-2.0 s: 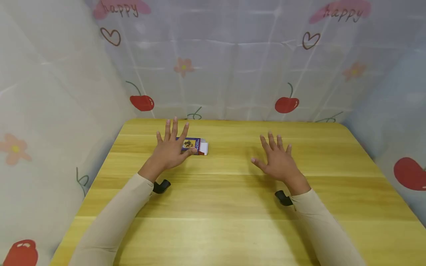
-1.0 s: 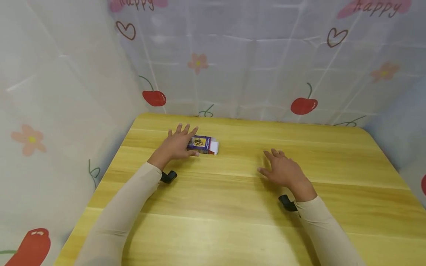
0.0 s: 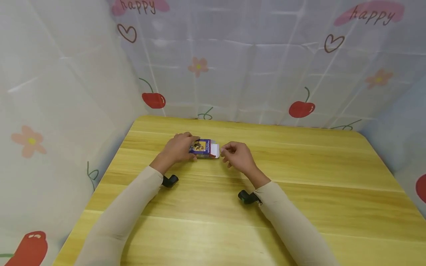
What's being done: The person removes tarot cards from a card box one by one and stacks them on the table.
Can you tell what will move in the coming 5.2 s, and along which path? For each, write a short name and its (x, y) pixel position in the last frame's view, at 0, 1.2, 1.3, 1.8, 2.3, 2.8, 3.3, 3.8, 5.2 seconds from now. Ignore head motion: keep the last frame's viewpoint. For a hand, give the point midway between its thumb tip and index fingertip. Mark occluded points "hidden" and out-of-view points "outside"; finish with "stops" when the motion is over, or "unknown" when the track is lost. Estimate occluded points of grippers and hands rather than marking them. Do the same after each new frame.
tarot card with red-robed figure on dark background: hidden (222, 140) (224, 140) (234, 134) (241, 151) stops
right hand: (223, 151) (231, 149) (233, 148) (248, 141) (252, 143) (250, 148) (250, 148) (221, 146) (221, 152)

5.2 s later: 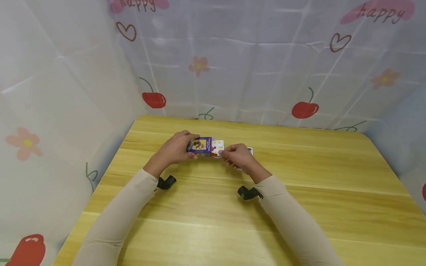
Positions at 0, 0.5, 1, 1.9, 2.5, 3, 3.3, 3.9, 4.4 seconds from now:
tarot card with red figure and yellow stars: (217, 146) (223, 143) (232, 138) (246, 155) (245, 158) stops
right hand: (222, 154) (235, 145) (248, 139) (256, 142) (252, 146) (251, 147) (251, 148) (229, 143) (216, 149)

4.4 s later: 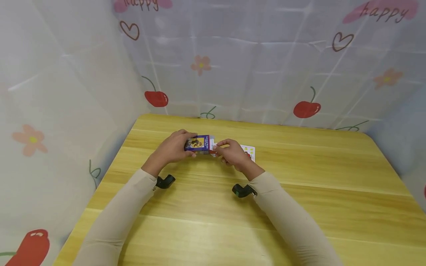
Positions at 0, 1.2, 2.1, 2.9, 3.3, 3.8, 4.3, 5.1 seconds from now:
white tarot card with crowned figure in red and yellow: hidden (220, 141) (239, 146) (245, 156) (247, 159) stops
right hand: (217, 147) (232, 140) (253, 136) (254, 143) (253, 144) (226, 139) (216, 141) (228, 138)

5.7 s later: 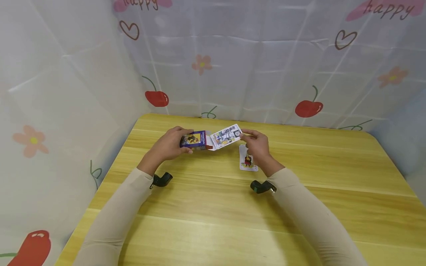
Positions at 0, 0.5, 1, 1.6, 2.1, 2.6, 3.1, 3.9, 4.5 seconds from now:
purple tarot card box: (194, 140) (193, 139) (193, 140) (193, 140) (194, 142) (199, 142) (203, 144) (201, 144) (199, 141)
tarot card with gray-blue illustration: (226, 137) (241, 147) (248, 156) stops
left hand: (195, 142) (194, 142) (194, 142) (194, 142) (195, 143) (199, 144) (203, 145) (202, 145) (200, 143)
right hand: (243, 132) (252, 133) (255, 140) (254, 142) (254, 143) (228, 141) (218, 148) (222, 148) (235, 139)

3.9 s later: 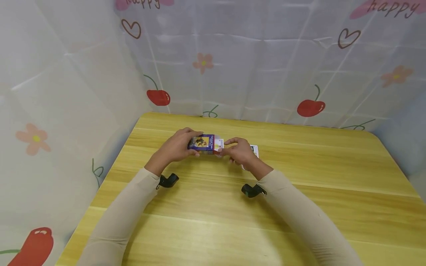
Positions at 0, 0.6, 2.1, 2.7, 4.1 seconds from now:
white tarot card with blue and red hanged man: (218, 144) (223, 140) (252, 152) (251, 156) (250, 161)
right hand: (223, 147) (236, 138) (257, 138) (256, 142) (229, 135)

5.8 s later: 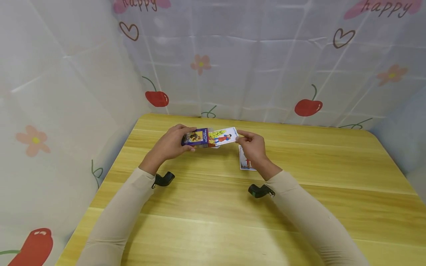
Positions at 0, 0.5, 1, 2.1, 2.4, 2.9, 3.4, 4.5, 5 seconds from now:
white tarot card with red figure and yellow-green bush: (223, 137) (232, 145) (246, 155) stops
yellow tarot card with red-robed figure: hidden hidden hidden hidden hidden hidden (214, 143) (228, 135) (241, 141)
right hand: (239, 134) (246, 134) (253, 140) (255, 143) (246, 135) (218, 139) (218, 143) (244, 133) (255, 132)

